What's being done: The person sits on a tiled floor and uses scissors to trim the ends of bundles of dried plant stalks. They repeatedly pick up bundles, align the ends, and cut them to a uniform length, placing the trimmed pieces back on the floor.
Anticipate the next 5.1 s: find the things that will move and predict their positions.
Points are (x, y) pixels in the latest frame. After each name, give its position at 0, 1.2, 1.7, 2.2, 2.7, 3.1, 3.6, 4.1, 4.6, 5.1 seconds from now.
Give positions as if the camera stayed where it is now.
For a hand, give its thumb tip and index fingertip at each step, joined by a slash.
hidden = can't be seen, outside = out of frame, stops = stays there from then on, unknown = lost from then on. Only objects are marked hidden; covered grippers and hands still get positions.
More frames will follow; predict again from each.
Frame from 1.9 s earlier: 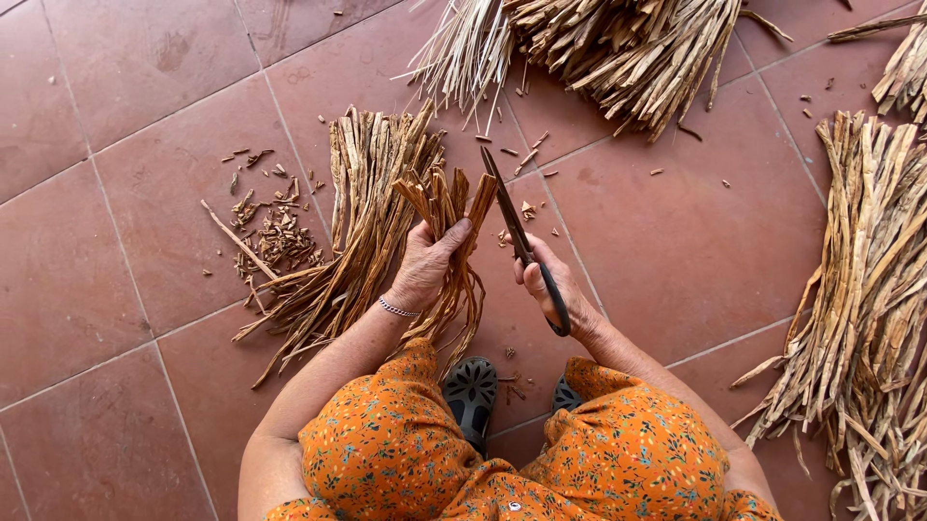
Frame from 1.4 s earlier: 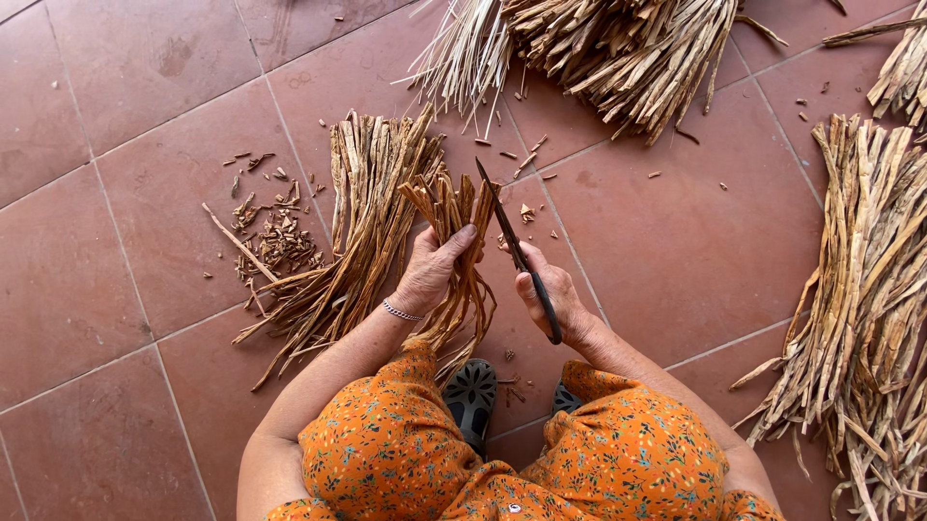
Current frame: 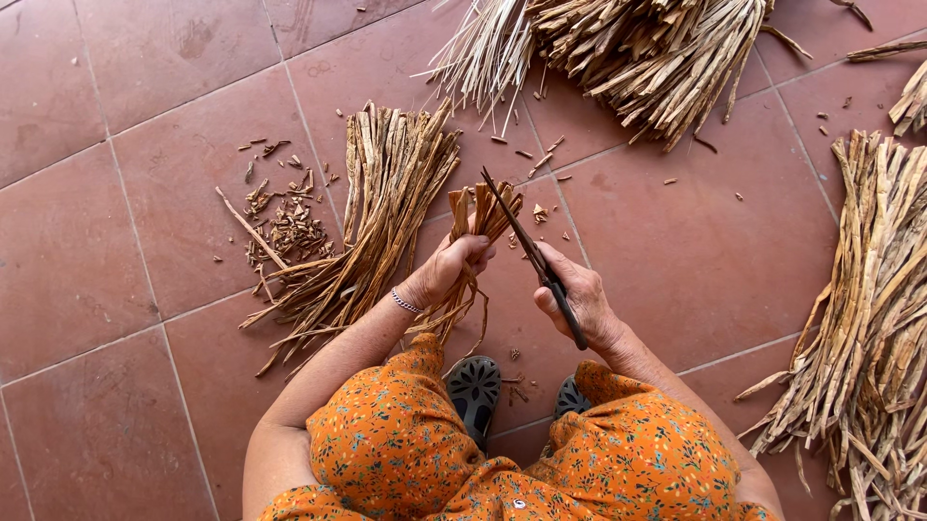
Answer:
black-handled scissors: (536, 259) (546, 247) (554, 241) (573, 202) (546, 224) (534, 243) (531, 243) (554, 229) (547, 250) (561, 276)
bundle of dried brown stalks: (463, 265) (463, 261) (464, 260) (478, 263) (472, 256) (472, 257) (473, 257) (462, 246) (464, 246) (494, 217)
left hand: (483, 241)/(485, 244) (493, 240)/(495, 227) (496, 233)/(482, 217) (509, 260)/(505, 223) (482, 225)/(486, 228) (480, 222)/(486, 227) (484, 219)/(488, 226) (479, 217)/(476, 208) (477, 215)/(484, 210) (515, 177)/(529, 175)
right hand: (535, 290)/(539, 239) (535, 288)/(550, 227) (525, 272)/(542, 228) (537, 233)/(557, 195) (546, 251)/(538, 215) (535, 267)/(524, 229) (527, 266)/(526, 228) (539, 250)/(561, 230) (557, 283)/(563, 251) (534, 174)/(521, 156)

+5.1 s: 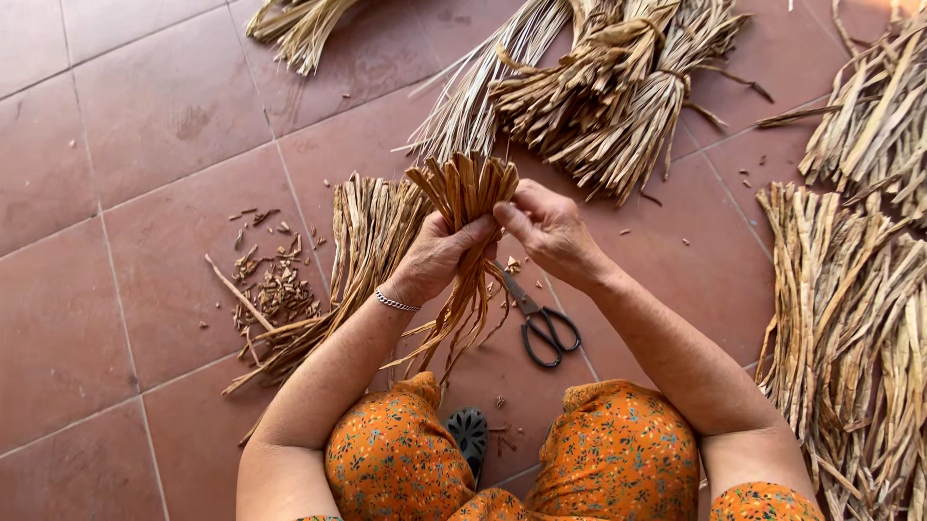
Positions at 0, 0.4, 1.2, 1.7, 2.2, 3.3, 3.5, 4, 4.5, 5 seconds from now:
black-handled scissors: (527, 307) (527, 307) (527, 307) (527, 307) (527, 307) (522, 298) (525, 298) (557, 271) (550, 249) (560, 248)
bundle of dried brown stalks: (469, 252) (485, 228) (479, 176) (426, 210) (487, 222) (426, 216) (424, 218) (425, 219) (436, 234) (436, 241)
left hand: (485, 218)/(496, 218) (496, 184)/(515, 178) (436, 48)/(451, 68) (266, 211)/(282, 206) (427, 263)/(411, 212) (436, 207)/(442, 227) (433, 207)/(446, 228) (435, 211)/(438, 229) (450, 227)/(456, 243) (456, 234)/(460, 241)
right hand: (499, 213)/(489, 201) (515, 154)/(520, 156) (458, 212)/(449, 189) (500, 202)/(513, 195) (477, 218)/(489, 223) (538, 338)/(540, 310) (549, 331)/(546, 306) (557, 297)/(554, 271) (544, 272)/(553, 233) (559, 272)/(560, 234)

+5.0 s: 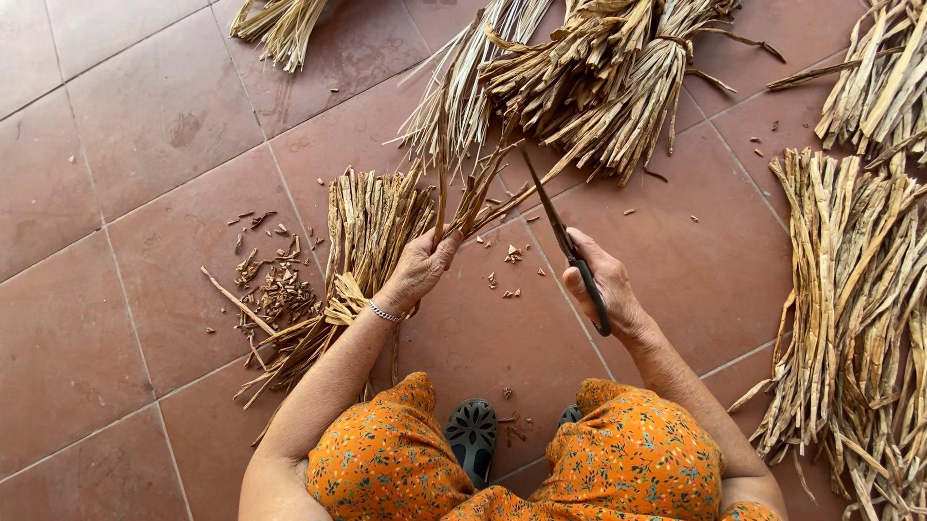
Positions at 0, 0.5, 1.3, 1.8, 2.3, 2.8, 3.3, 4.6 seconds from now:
black-handled scissors: (566, 246) (564, 242) (561, 245) (564, 263) (549, 267) (554, 269) (519, 285) (516, 286)
bundle of dried brown stalks: (437, 243) (441, 247) (442, 254) (437, 247) (432, 243) (425, 239) stops
left hand: (458, 235)/(463, 241) (463, 243)/(471, 237) (465, 258)/(466, 246) (451, 242)/(457, 244) (448, 239)/(455, 231) (438, 234)/(447, 241) (425, 223)/(434, 231) (441, 236)/(444, 235)
right hand: (565, 272)/(566, 230) (557, 260)/(563, 231) (561, 265)/(555, 235) (572, 287)/(562, 256) (569, 299)/(554, 268) (563, 287)/(544, 275) (573, 288)/(499, 305) (536, 297)/(505, 298)

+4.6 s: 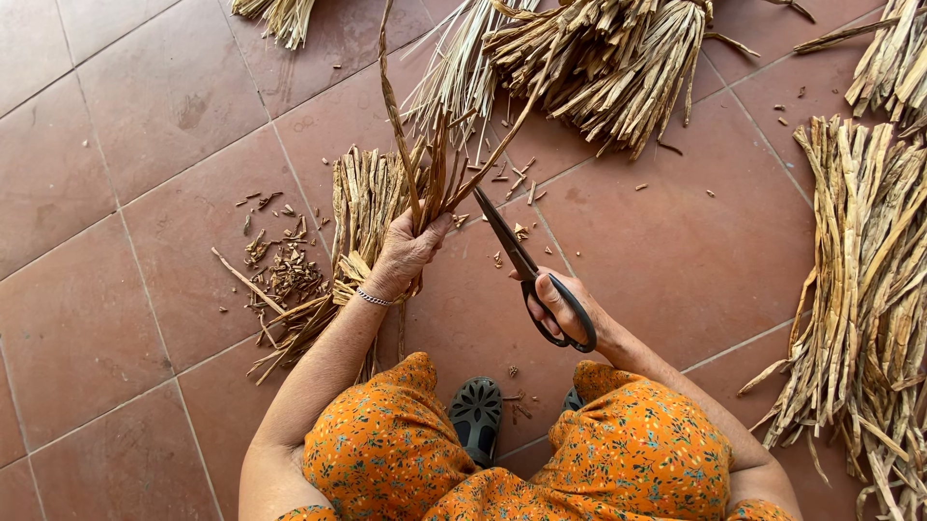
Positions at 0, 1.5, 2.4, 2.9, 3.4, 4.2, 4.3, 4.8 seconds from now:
black-handled scissors: (524, 268) (592, 203) (601, 181) (569, 247) (522, 289) (511, 295) stops
bundle of dried brown stalks: (424, 220) (432, 236) (455, 267) (373, 193) (290, 150) (530, 261) (553, 251) (825, 146)
left hand: (448, 217)/(451, 216) (448, 231)/(452, 244) (479, 271)/(481, 263) (400, 187)/(407, 192) (318, 113)/(321, 142) (527, 286)/(553, 272) (516, 277)/(568, 264) (516, 273)/(550, 227)
right hand: (545, 279)/(514, 279) (605, 221)/(583, 204) (616, 200)/(596, 179) (556, 256)/(574, 250) (535, 316)/(539, 289) (529, 216)/(522, 219) (556, 215)/(552, 213) (802, 141)/(814, 124)

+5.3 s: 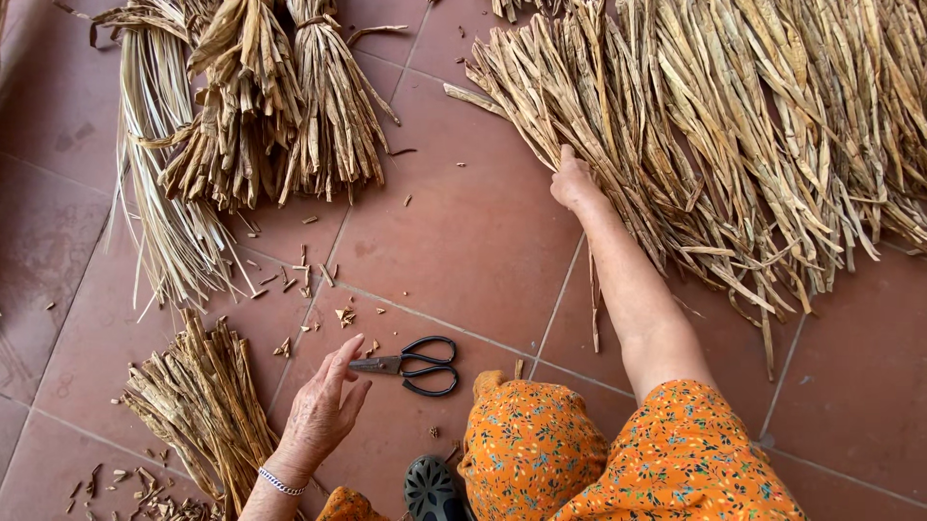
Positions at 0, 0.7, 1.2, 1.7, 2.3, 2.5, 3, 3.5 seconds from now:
bundle of dried brown stalks: hidden hidden hidden hidden (280, 424) (280, 416) (322, 397) (312, 406)
left hand: (367, 389)/(356, 338) (350, 400)/(339, 370) (256, 440)/(215, 454) (271, 433)/(252, 430) (301, 425)/(282, 423) (298, 418)/(280, 421) (290, 411)/(283, 411) (297, 412)/(296, 409)
right hand: (561, 184)/(569, 151) (569, 177)/(561, 173) (447, 226)/(450, 216) (327, 369)/(313, 351) (288, 429)/(308, 418) (281, 401)/(303, 390) (304, 376)/(307, 369) (290, 385)/(289, 378)

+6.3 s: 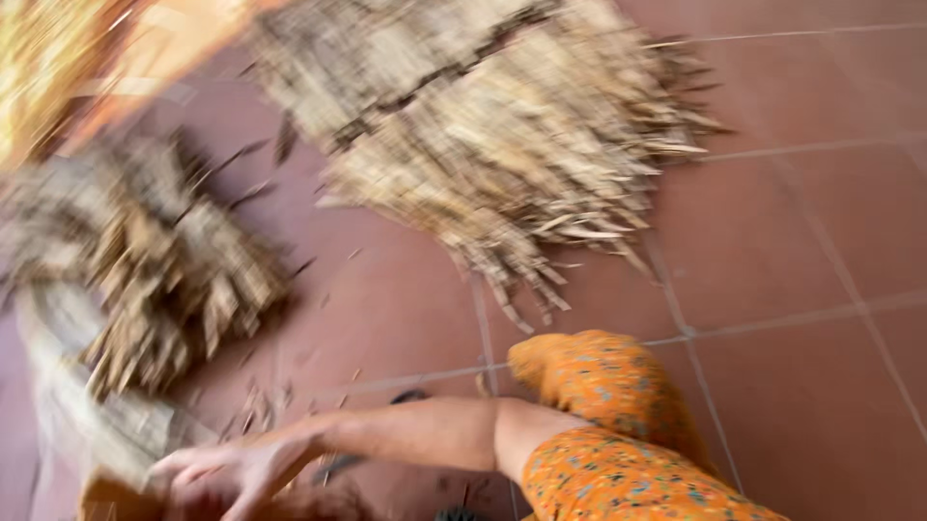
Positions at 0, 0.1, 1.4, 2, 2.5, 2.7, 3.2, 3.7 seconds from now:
black-handled scissors: (369, 434) (369, 434) (362, 481) (332, 472) (267, 478) stops
bundle of dried brown stalks: (159, 501) outside outside outside outside outside stops
left hand: (183, 488)/(179, 483) (155, 510)/(152, 504) outside outside outside outside outside outside
right hand: outside/(197, 488) outside (345, 506)/(326, 491) outside/(295, 493) outside outside outside outside

